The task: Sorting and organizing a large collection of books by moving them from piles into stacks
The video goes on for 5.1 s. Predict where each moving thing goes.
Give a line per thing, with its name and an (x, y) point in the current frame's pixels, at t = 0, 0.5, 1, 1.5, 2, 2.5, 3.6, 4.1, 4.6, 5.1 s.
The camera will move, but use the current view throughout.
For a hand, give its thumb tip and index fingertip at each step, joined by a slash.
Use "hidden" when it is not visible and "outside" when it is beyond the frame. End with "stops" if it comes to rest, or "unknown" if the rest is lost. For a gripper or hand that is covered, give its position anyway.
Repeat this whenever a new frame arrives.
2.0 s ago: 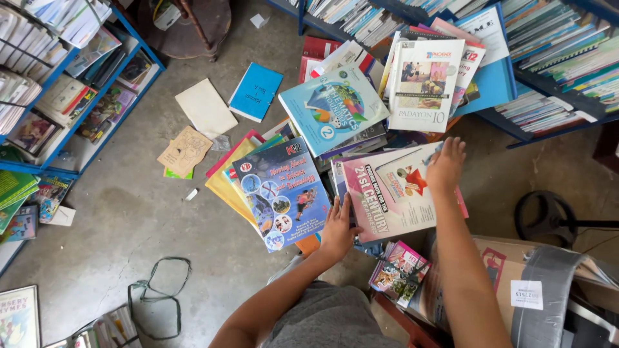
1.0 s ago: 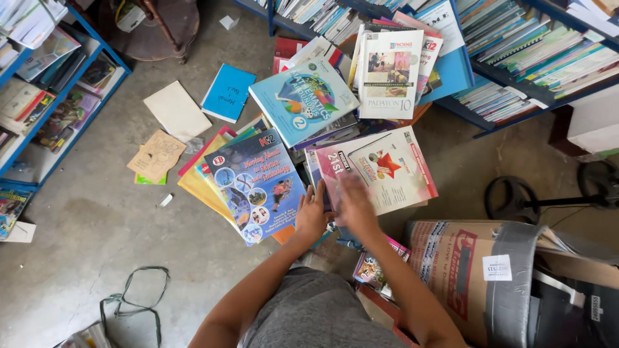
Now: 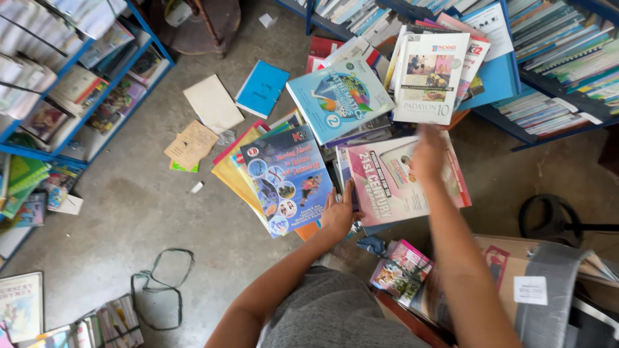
pink 21st Century math book: (406, 180) (412, 175) (413, 178) (441, 168) (432, 184) (430, 174) (432, 175) (424, 178) (434, 185) (480, 254)
blue wiping cloth: (370, 196) (371, 201) (373, 202) (471, 205) (507, 206) (389, 176) (382, 150) (462, 174) (410, 219) (475, 298)
left hand: (365, 216)/(346, 182) (348, 195)/(348, 175) (341, 168)/(351, 144) (342, 155)/(354, 148) (386, 189)/(386, 178) (383, 175)/(391, 176) (389, 197)/(389, 178) (384, 188)/(384, 179) (392, 193)/(384, 179) (461, 253)/(456, 231)
right hand: (421, 140)/(421, 123) (343, 210)/(369, 187) (364, 212)/(359, 190) (462, 194)/(476, 162) (500, 200)/(519, 190) (384, 177)/(390, 159) (381, 146)/(380, 138) (457, 178)/(471, 160) (386, 233)/(409, 203) (462, 294)/(489, 290)

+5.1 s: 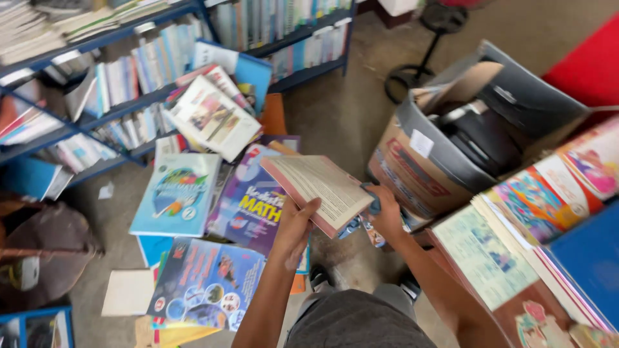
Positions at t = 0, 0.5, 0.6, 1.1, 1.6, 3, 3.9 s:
pink 21st Century math book: (317, 191) (519, 215) (567, 228) outside outside outside hidden
purple Realistic Math book: (253, 200) (253, 200) (253, 200) (253, 200) (253, 200) (253, 200) (279, 199)
blue wiping cloth: (370, 201) (536, 281) (572, 294) (596, 300) outside outside (298, 179)
left hand: (316, 200)/(306, 190) (456, 207)/(446, 180) (480, 227)/(472, 207) (534, 234)/(544, 211) (566, 202)/(568, 184) (555, 167)/(548, 164) (274, 252)/(248, 248)
right hand: (365, 207)/(367, 189) (528, 259)/(531, 259) (570, 267)/(575, 266) (602, 283)/(590, 274) outside outside (296, 189)/(286, 166)

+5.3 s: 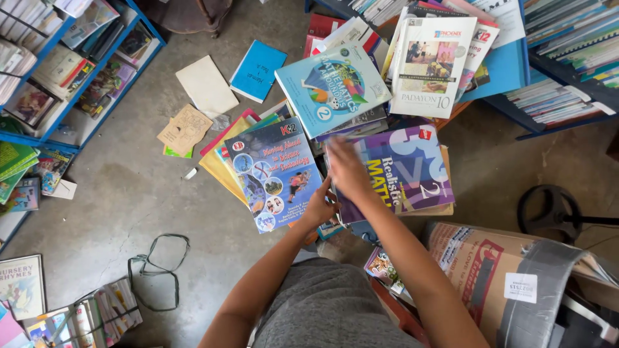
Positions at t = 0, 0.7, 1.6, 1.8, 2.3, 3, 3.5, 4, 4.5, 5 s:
purple Realistic Math book: (395, 172) (395, 179) (396, 180) (390, 180) (395, 185) (398, 180) (406, 185) (399, 179) (410, 178) (416, 178)
blue wiping cloth: (330, 153) (345, 172) (377, 185) (446, 174) (371, 213) (449, 220) (413, 202) (445, 140) (377, 133) (392, 176)
left hand: (341, 206)/(330, 174) (340, 205)/(331, 174) (341, 204)/(334, 178) (342, 204)/(333, 177) (350, 201)/(338, 188) (362, 165)/(346, 153) (374, 162)/(369, 163) (376, 170)/(374, 171) (356, 153)/(376, 165) (381, 167)/(379, 162)
right hand: (328, 163)/(324, 143) (344, 187)/(337, 172) (377, 197)/(371, 179) (445, 185)/(459, 167) (352, 233)/(365, 202) (425, 207)/(446, 197) (383, 200)/(406, 185) (423, 135)/(436, 121) (363, 147)/(365, 129) (381, 194)/(381, 173)

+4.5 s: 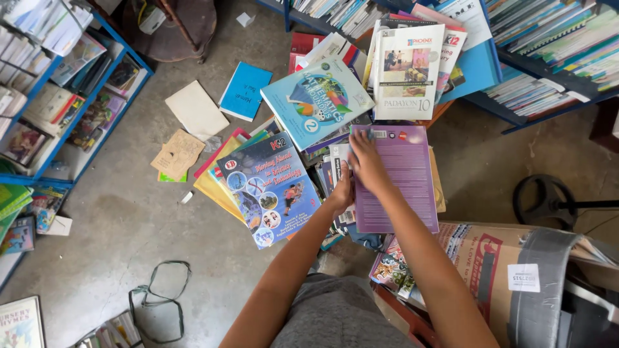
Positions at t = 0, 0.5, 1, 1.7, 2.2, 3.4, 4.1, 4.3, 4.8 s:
purple Realistic Math book: (395, 179) (402, 177) (403, 177) (405, 194) outside outside outside outside outside
blue wiping cloth: (360, 138) (378, 179) (412, 139) (423, 238) outside outside outside outside outside
left hand: (342, 159)/(363, 169) (367, 171)/(365, 167) (369, 172)/(363, 166) (369, 174)/(348, 154) (404, 270)/(412, 228) outside outside outside outside
right hand: (348, 153)/(348, 135) (369, 197)/(367, 176) (404, 129)/(411, 117) (410, 253)/(418, 222) outside outside outside outside outside

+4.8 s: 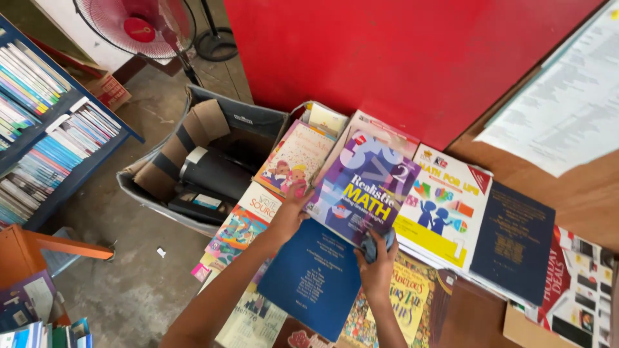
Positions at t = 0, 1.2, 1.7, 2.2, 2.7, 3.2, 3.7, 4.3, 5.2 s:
purple Realistic Math book: (361, 189) (356, 180) (350, 278) hidden hidden hidden hidden hidden hidden
blue wiping cloth: (375, 246) (384, 229) outside outside outside outside outside outside outside
left hand: (310, 193)/(309, 185) (313, 216)/(317, 191) outside/(148, 343) outside outside outside outside outside outside
right hand: (355, 251)/(368, 233) (373, 235)/(378, 216) outside/(163, 321) outside outside outside outside outside outside

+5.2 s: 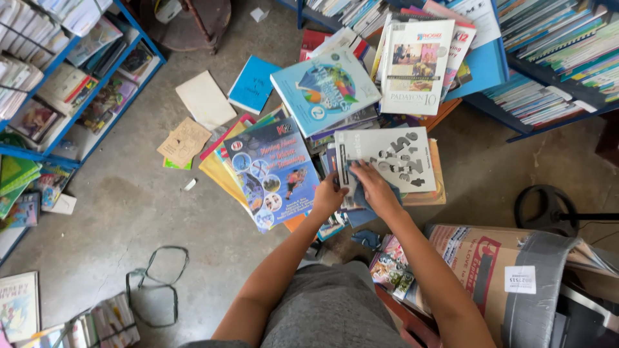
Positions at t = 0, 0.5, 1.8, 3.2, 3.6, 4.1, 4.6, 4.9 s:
gray Mathematics teacher's guide: (385, 164) (381, 166) (378, 169) (392, 182) (434, 240) outside outside outside
blue wiping cloth: (360, 189) (353, 172) (340, 196) (406, 192) (464, 227) outside outside outside
left hand: (348, 191)/(338, 176) (348, 204)/(340, 195) (340, 188)/(339, 198) (373, 165)/(384, 166) (422, 219)/(429, 217) outside/(485, 347) outside outside
right hand: (363, 178)/(348, 165) (343, 165)/(347, 145) (327, 218)/(335, 183) (413, 189)/(427, 166) (479, 229)/(501, 212) outside outside outside

